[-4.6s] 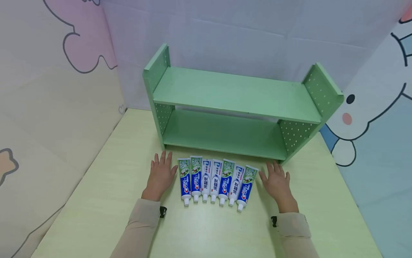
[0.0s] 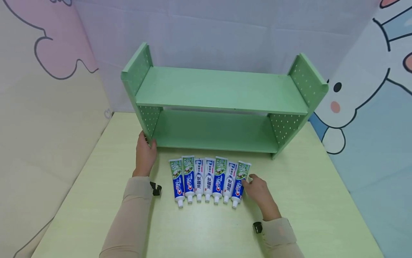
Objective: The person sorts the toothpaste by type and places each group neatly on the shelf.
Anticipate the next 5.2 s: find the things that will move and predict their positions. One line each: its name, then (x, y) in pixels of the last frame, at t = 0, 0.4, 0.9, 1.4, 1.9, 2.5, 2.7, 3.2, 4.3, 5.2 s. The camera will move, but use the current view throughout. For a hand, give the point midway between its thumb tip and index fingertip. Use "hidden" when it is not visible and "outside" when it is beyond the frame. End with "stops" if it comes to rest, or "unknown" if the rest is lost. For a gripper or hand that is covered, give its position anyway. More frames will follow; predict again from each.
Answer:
green and blue Crest toothpaste tube: (239, 184) (239, 184) (239, 184) (239, 184) (239, 184) (242, 184) (243, 184) (245, 181) (246, 175) (250, 163)
right hand: (247, 178) (244, 179) (243, 179) (242, 180) (239, 183) (244, 181) (245, 181) (246, 178) (247, 172) (252, 161)

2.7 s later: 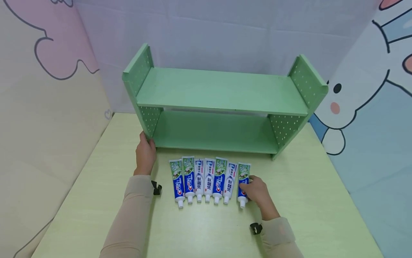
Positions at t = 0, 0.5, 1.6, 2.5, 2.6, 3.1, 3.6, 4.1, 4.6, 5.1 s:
green and blue Crest toothpaste tube: (243, 185) (245, 182) (246, 176) (251, 164) (252, 162) (255, 156) (256, 152) (257, 147) (257, 144) (256, 140)
right hand: (245, 181) (246, 179) (247, 173) (252, 162) (253, 160) (257, 154) (258, 151) (259, 145) (259, 142) (259, 138)

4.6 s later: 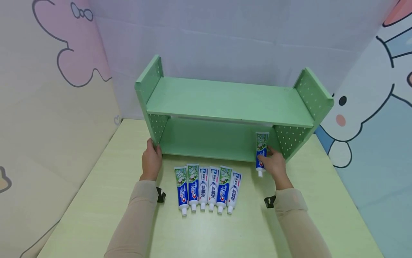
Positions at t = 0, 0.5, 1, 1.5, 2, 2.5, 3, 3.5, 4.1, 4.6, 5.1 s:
right hand: (263, 151) (263, 147) (263, 144) (261, 144) (261, 143) (261, 144) (263, 144) (264, 143) (261, 143) (254, 145) (249, 149)

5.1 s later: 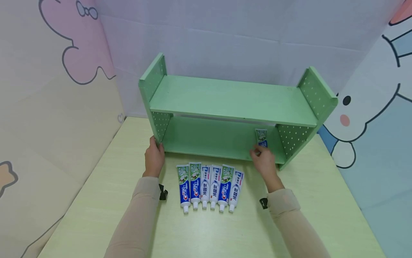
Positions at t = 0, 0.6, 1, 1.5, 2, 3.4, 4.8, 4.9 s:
right hand: (251, 148) (245, 157) (242, 167) (241, 176) (239, 182) (238, 188) stops

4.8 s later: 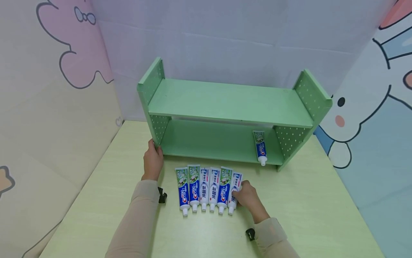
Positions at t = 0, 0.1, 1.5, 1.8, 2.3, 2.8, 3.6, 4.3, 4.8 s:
white toothpaste tube: (234, 193) (234, 193) (238, 193) (239, 192) (240, 189) (240, 186) (241, 182) (245, 174) (248, 169)
right hand: (238, 188) (238, 188) (241, 186) (241, 186) (242, 184) (242, 181) (242, 177) (247, 170) (250, 165)

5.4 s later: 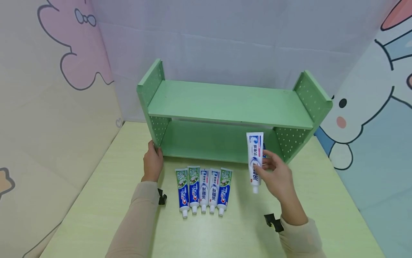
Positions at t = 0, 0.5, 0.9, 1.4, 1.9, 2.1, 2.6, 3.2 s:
white toothpaste tube: (256, 161) (263, 151) (268, 144) (273, 136) (278, 127) (279, 124) (281, 117) (279, 111)
right hand: (258, 158) (266, 148) (271, 141) (276, 133) (281, 123) (282, 120) (283, 113) (282, 106)

